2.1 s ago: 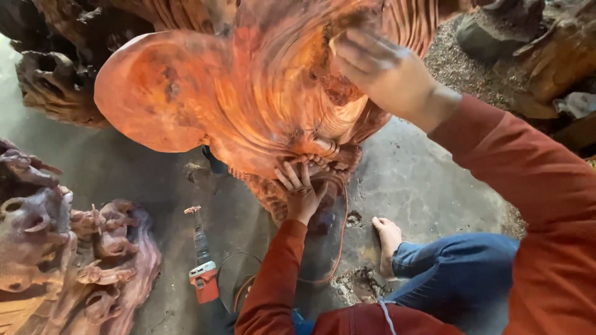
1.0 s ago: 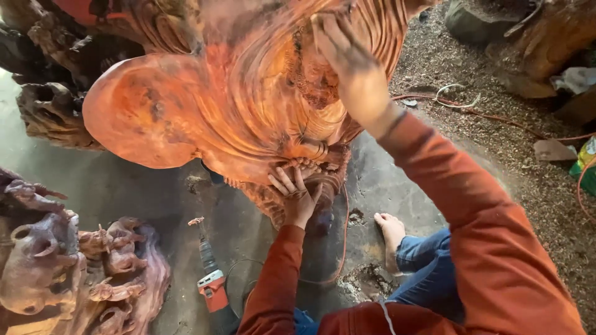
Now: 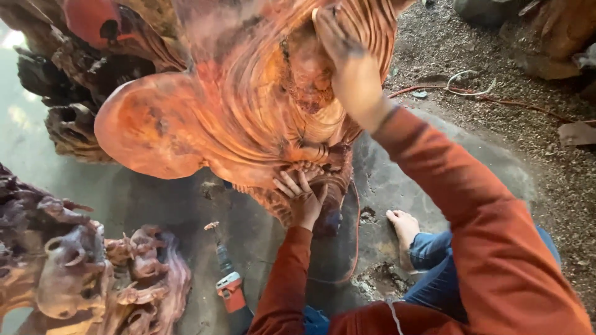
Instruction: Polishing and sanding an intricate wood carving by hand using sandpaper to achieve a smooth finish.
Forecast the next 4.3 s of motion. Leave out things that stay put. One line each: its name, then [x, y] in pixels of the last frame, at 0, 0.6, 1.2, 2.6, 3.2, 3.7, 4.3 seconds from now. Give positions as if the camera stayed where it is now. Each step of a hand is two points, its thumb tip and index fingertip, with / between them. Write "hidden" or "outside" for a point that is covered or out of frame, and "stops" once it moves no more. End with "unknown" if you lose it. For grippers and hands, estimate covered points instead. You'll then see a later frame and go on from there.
small folded piece of sandpaper: [319, 17] [337, 76] [360, 170] [368, 202] [362, 108] [368, 103] hidden
left hand: [329, 185]/[297, 167] [327, 188]/[300, 168] [328, 244]/[315, 217] [293, 209]/[294, 201] [327, 215]/[282, 201] [328, 212]/[280, 198] [341, 205]/[308, 201]
right hand: [352, 49]/[318, 21] [361, 101]/[335, 85] [375, 176]/[356, 168] [369, 203]/[368, 198] [357, 122]/[347, 110] [372, 116]/[359, 103] [355, 153]/[348, 148]

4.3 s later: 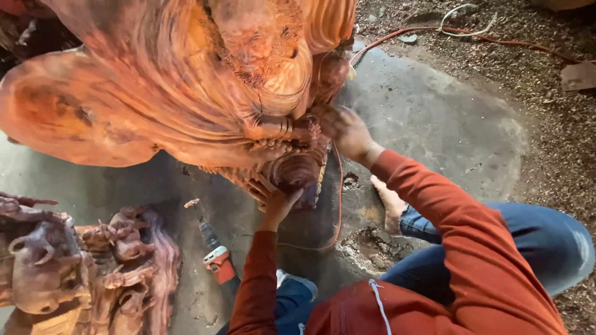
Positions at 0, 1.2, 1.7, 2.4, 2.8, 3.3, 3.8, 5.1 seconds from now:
small folded piece of sandpaper: hidden hidden hidden [325, 80] [321, 88] [316, 98] [310, 88] [306, 99]
left hand: [309, 185]/[279, 178] [301, 180]/[251, 173] [306, 177]/[269, 175] [302, 183]/[255, 174] stops
right hand: [323, 125]/[315, 119] [304, 131]/[308, 121] [312, 91]/[312, 82] [323, 84]/[321, 73] [308, 133]/[309, 127] [312, 101]/[308, 97] [307, 90]/[303, 108] [297, 109]/[295, 94]

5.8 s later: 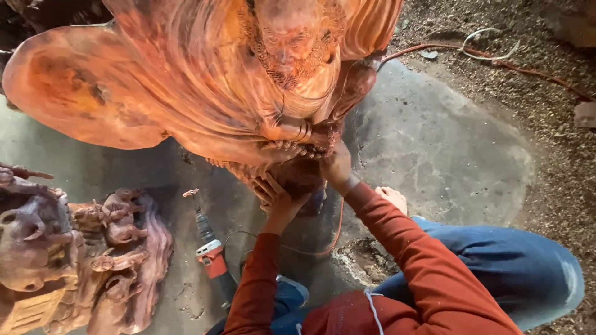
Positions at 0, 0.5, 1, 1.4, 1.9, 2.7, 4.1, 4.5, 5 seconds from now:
small folded piece of sandpaper: hidden hidden [334, 114] [343, 107] [380, 107] [347, 123] [371, 99] [344, 121] [362, 107]
right hand: [318, 146]/[321, 149] [314, 147]/[325, 140] [325, 128]/[323, 125] [350, 121]/[345, 95] [383, 106]/[376, 89] [343, 123]/[346, 115] [358, 93]/[365, 103] [335, 115]/[339, 120] [347, 101]/[353, 104]

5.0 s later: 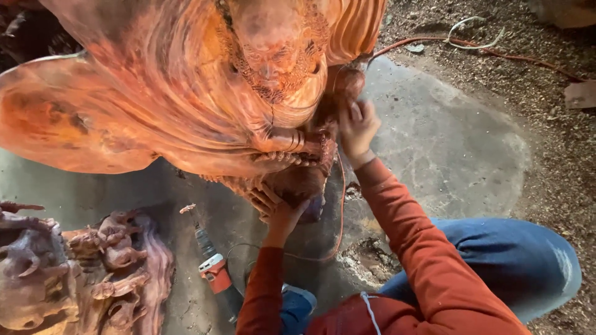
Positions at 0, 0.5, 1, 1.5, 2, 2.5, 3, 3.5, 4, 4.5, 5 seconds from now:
small folded piece of sandpaper: [354, 110] [338, 123] [349, 119] [359, 114] [366, 116] [375, 117] [367, 105] [359, 93] [358, 86] [356, 95] [361, 94]
left hand: [312, 197]/[260, 184] [311, 196]/[259, 184] [310, 204]/[261, 184] [308, 212]/[260, 186] [413, 222]/[379, 160] [472, 208]/[485, 154] [346, 152]/[332, 121] [273, 189]/[251, 175] stops
right hand: [338, 105]/[345, 108] [332, 118]/[335, 122] [347, 126]/[345, 120] [358, 116]/[362, 119] [334, 107]/[339, 102] [370, 115]/[381, 101] [364, 117]/[362, 118] [348, 84]/[353, 85] [347, 85]/[351, 89] [341, 88]/[346, 96] [344, 85]/[351, 95]

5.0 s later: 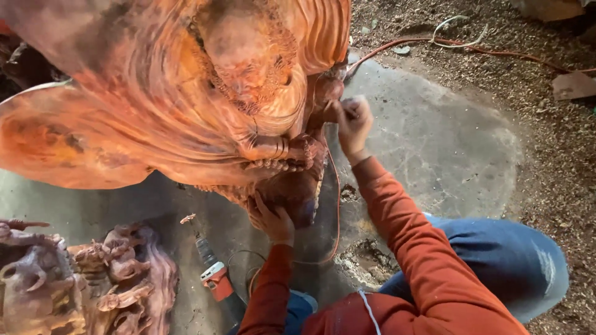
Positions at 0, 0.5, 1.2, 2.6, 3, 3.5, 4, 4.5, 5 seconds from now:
small folded piece of sandpaper: [350, 110] [338, 125] [342, 122] [332, 131] [337, 125] [346, 114] [344, 119] [332, 125] [332, 126]
right hand: [333, 103]/[340, 112] [328, 116]/[333, 122] [332, 114]/[334, 123] [321, 119]/[326, 127] [321, 117]/[328, 125] [336, 103]/[343, 106] [335, 110]/[337, 115] [328, 116]/[323, 123] [332, 117]/[329, 120]

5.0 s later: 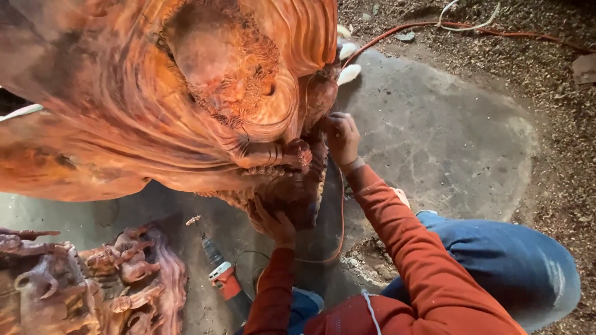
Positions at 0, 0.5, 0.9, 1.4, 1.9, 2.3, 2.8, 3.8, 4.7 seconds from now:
small folded piece of sandpaper: [330, 125] [331, 127] [331, 129] [328, 132] [345, 99] [332, 78] [332, 70] [323, 75] [340, 60]
right hand: [329, 115]/[326, 119] [326, 118]/[323, 124] [328, 118]/[327, 126] [322, 123]/[323, 128] [326, 89]/[337, 98] [328, 76]/[336, 83] [318, 74]/[325, 80] [319, 79]/[319, 85] [321, 70]/[321, 71]

